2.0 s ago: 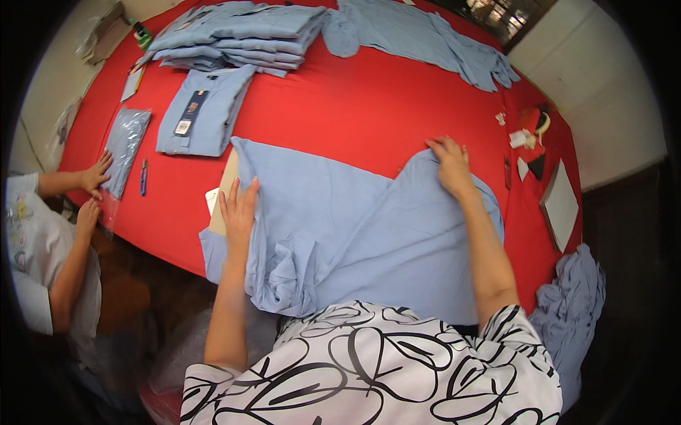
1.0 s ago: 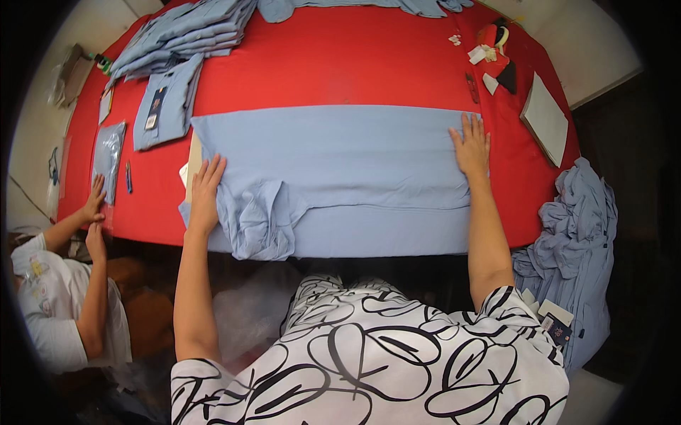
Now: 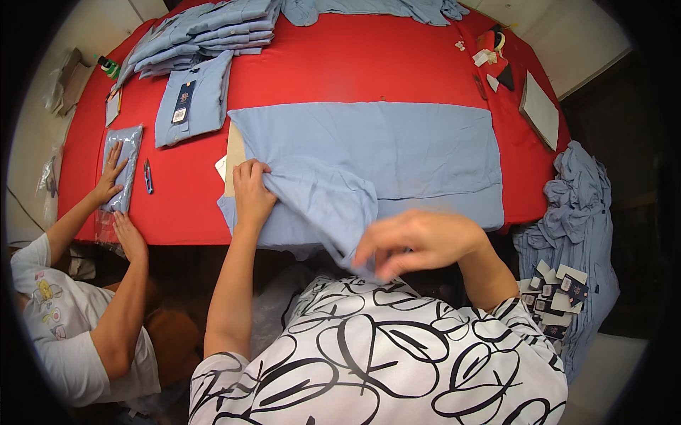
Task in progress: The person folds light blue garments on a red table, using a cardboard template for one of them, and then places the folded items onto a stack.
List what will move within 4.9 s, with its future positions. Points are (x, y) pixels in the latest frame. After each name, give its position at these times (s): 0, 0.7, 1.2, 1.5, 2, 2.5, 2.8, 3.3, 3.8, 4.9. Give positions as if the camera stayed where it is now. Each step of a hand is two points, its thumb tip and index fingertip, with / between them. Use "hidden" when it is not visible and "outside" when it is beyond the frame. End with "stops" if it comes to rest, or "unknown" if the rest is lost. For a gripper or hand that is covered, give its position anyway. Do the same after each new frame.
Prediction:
light blue shirt: (362, 172) (363, 174) (368, 177) (368, 173) (366, 174) (365, 159) (371, 155) (375, 152) (377, 148) (342, 139)
left hand: (269, 183)/(266, 170) (268, 182)/(267, 172) (276, 187)/(265, 176) (279, 187)/(262, 170) (275, 184)/(269, 162) (248, 148)/(251, 160) (269, 169)/(252, 158) (261, 151)/(253, 144) (241, 146)/(233, 144) (254, 146)/(250, 132)
right hand: (386, 273)/(369, 257) (342, 273)/(332, 265) (428, 178)/(410, 179) (420, 218)/(394, 212) (334, 268)/(335, 262) (381, 122)/(355, 119) (443, 247)/(451, 226) (495, 208)/(495, 200) (493, 123)/(497, 132) (342, 30)/(337, 24)

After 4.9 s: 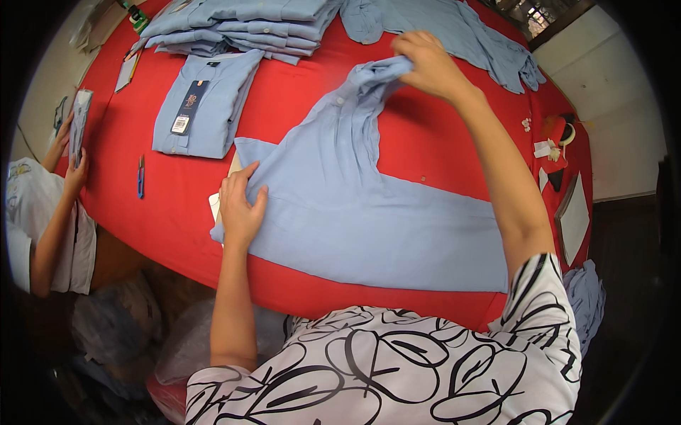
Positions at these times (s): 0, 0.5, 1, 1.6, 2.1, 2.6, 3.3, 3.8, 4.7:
light blue shirt: (356, 218) (380, 229) (378, 227) (387, 229) (363, 224) (357, 219) (358, 224) (300, 214) (372, 230)
left hand: (256, 188)/(255, 170) (245, 190)/(252, 184) (244, 193)/(252, 186) (399, 270)/(412, 246) (375, 258)/(391, 227) (407, 258)/(415, 245) (428, 265)/(428, 239) (253, 197)/(262, 181) (302, 241)/(294, 246)
right hand: (402, 72)/(398, 60) (443, 273)/(437, 268) (475, 270)/(478, 257) (504, 268)/(509, 267) (398, 264)/(394, 250) (459, 252)/(460, 246) (447, 248)/(451, 230) (426, 259)/(427, 231) (443, 227)/(442, 223)

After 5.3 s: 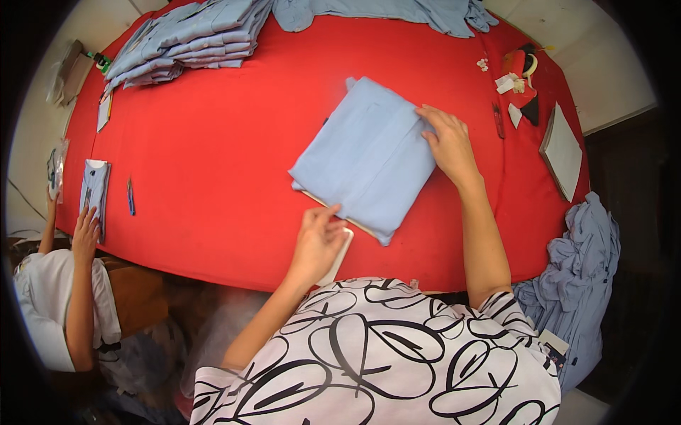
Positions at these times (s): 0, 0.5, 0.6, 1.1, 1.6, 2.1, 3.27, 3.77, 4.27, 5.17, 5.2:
light blue shirt: (365, 159) (381, 157) (379, 158) (378, 161) (379, 162) (384, 160) (382, 160) (380, 164) (381, 165) (415, 152) (416, 156)
left hand: (341, 233)/(336, 208) (320, 193)/(311, 189) (319, 194)/(312, 194) (323, 208)/(319, 205) (329, 212)/(317, 210) (329, 211)/(356, 197) (354, 104)/(339, 99) (349, 112)/(334, 99) (327, 204)/(308, 200) (329, 126)/(331, 85) (326, 116)/(330, 78)
right hand: (421, 137)/(418, 114) (389, 196)/(388, 176) (411, 200)/(413, 185) (411, 226)/(415, 223) (410, 226)/(420, 224) (369, 224)/(373, 222) (367, 224)/(371, 224) (384, 253)/(388, 254) (428, 247)/(435, 233) (516, 145)/(513, 132) (513, 131)/(508, 118)

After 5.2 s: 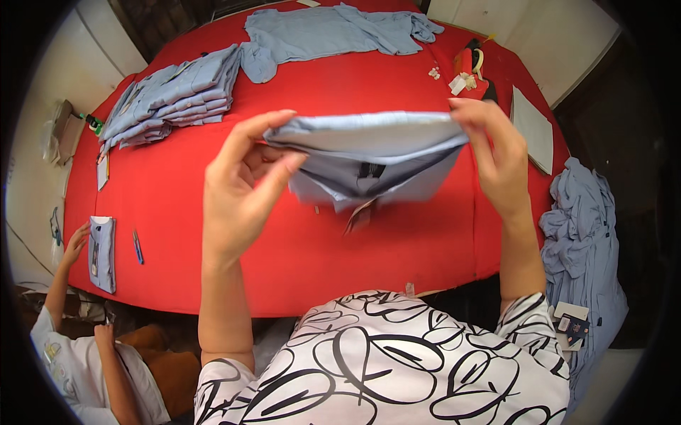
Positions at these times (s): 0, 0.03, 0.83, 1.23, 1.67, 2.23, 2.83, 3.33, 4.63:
light blue shirt: (367, 159) (369, 163) (344, 206) (341, 203) (343, 200) (346, 201) stops
left hand: (293, 152)/(289, 120) (290, 145)/(288, 115) (300, 153)/(296, 154) (282, 153)/(284, 155) (307, 220)/(292, 223) (317, 229)/(295, 216) (313, 203)/(311, 185) (312, 201)/(314, 184) (375, 140)/(368, 137)
right hand: (461, 131)/(453, 120) (455, 120)/(446, 110) (346, 210)/(356, 182) (349, 198)/(358, 177) (304, 151)/(308, 144) (290, 142)/(301, 142) (337, 188)/(326, 178) (333, 189)/(326, 179) (391, 173)/(391, 155)

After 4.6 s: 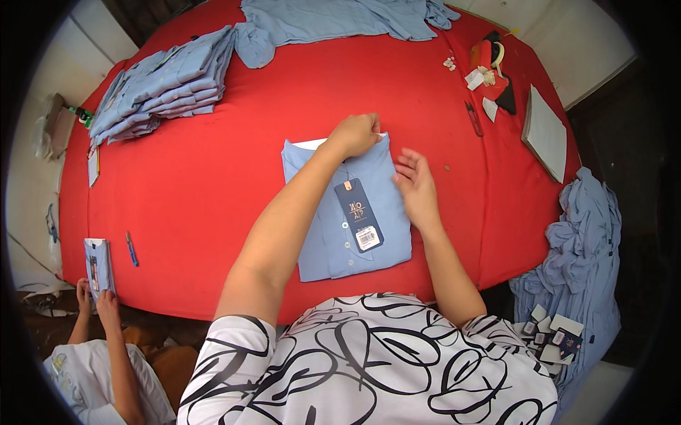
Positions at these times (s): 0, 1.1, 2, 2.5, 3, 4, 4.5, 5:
light blue shirt: (347, 208) (346, 207) (344, 208) (346, 203) (350, 201) (352, 201) (246, 197) (168, 190)
left hand: (381, 137)/(373, 133) (324, 273)/(321, 264) (318, 298)/(309, 298) (287, 186)/(280, 171) (302, 178)/(281, 154) (305, 179)/(298, 148) (202, 176)/(197, 147) (140, 170)/(141, 152)
right hand: (398, 176)/(399, 156) (391, 210)/(394, 180) (383, 240)/(377, 227) (399, 165)/(396, 148) (397, 168)/(395, 141) (396, 174)/(392, 147) (280, 165)/(277, 138) (224, 106)/(216, 108)

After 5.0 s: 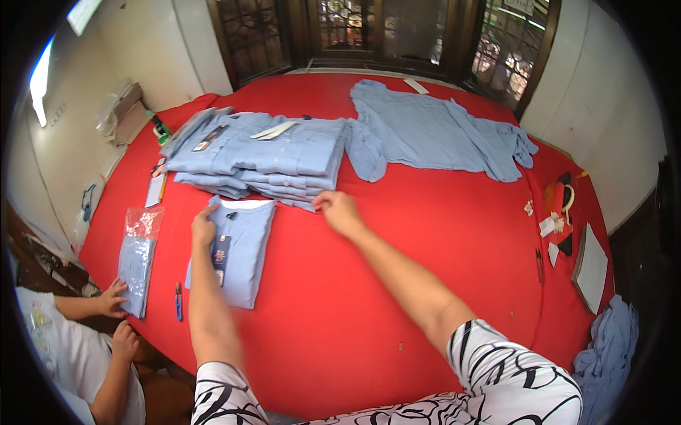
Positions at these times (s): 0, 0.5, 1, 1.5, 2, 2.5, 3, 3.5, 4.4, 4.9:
light blue shirt: (431, 133) (451, 131) (480, 279) (452, 299) (474, 338) (437, 393) outside (414, 321) (424, 312) (414, 312)
red thread snips: (539, 265) (539, 265) (539, 265) (539, 265) (539, 265) (539, 265) (539, 265) (540, 262) (540, 259) (553, 253)
left hand: (212, 219)/(219, 201) (220, 197)/(222, 191) unknown
right hand: (328, 202)/(318, 200) (422, 148)/(424, 147) (487, 374)/(483, 370) (469, 209)/(479, 200) (413, 354)/(419, 347) outside unknown

